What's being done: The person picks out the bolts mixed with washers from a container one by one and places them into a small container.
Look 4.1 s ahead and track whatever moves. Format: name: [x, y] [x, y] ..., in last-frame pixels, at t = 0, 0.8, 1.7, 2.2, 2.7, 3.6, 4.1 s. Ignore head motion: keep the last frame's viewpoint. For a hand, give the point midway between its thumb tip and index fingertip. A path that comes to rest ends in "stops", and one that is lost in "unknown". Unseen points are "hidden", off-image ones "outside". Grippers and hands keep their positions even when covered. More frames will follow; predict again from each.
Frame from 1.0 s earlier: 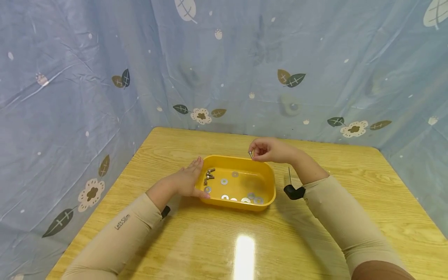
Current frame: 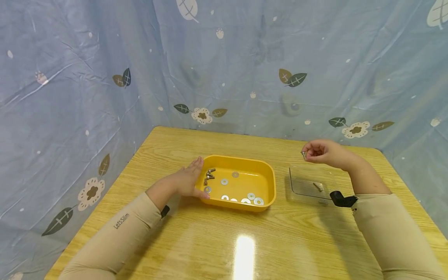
silver hex bolt: [304, 154] [321, 169] [323, 174] [323, 174] [320, 198] stops
right hand: [307, 157] [323, 171] [326, 176] [325, 176] [325, 175] [317, 165] [300, 151]

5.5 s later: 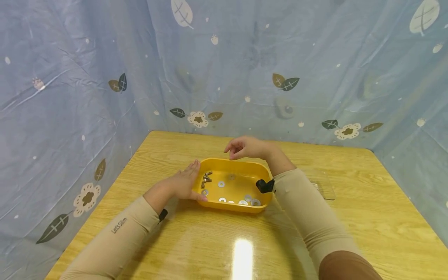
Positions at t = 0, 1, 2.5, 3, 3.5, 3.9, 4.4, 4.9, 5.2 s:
silver hex bolt: [208, 180] [208, 180] [208, 180] [208, 181] [209, 180] [210, 179] [213, 176] [223, 166] [231, 162]
right hand: [228, 156] [208, 179] [209, 182] [211, 184] [211, 183] [211, 184] [214, 182] [224, 170] [232, 167]

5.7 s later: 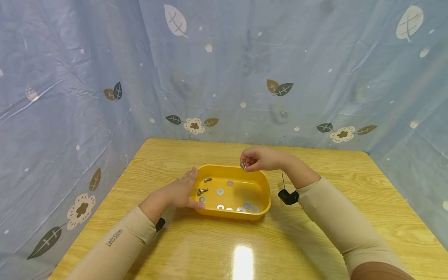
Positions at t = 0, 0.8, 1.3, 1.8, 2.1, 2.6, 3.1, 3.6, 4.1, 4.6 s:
silver hex bolt: [243, 166] [276, 168] [295, 168] [308, 170] [311, 173] [312, 175] [316, 177] [315, 176] [314, 177] [290, 193]
right hand: [245, 170] [279, 172] [298, 172] [310, 173] [314, 176] [316, 179] stops

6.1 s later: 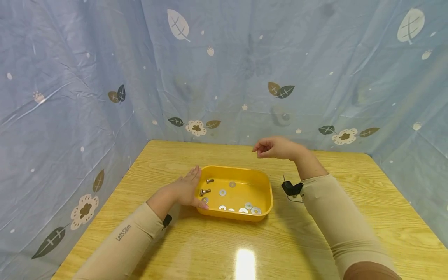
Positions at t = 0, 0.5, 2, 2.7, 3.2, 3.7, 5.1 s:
right hand: [257, 155] [231, 162] [213, 183] [216, 188] [212, 188] [208, 192] [216, 186]

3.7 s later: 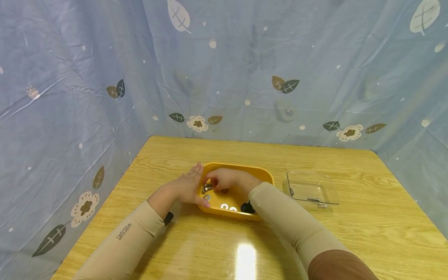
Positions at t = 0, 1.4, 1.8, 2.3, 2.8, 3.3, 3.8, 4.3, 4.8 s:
silver hex bolt: [209, 186] [214, 182] [224, 171] [246, 163] [272, 158] [295, 157] [310, 166] [315, 171] [316, 174]
right hand: [210, 190] [218, 184] [226, 175] [248, 166] [274, 161] [298, 161] [313, 169] [319, 174] [320, 176]

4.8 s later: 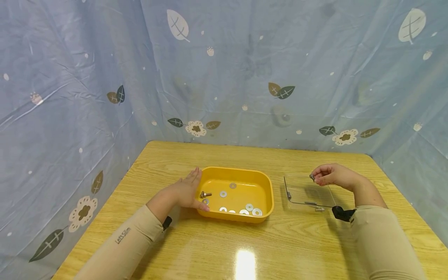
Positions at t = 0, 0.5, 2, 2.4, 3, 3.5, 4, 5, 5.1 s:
silver hex bolt: [312, 177] [311, 178] [299, 189] stops
right hand: [316, 179] [316, 180] [304, 169] [279, 161] [241, 163] [220, 175] [213, 184] [208, 196] [208, 197]

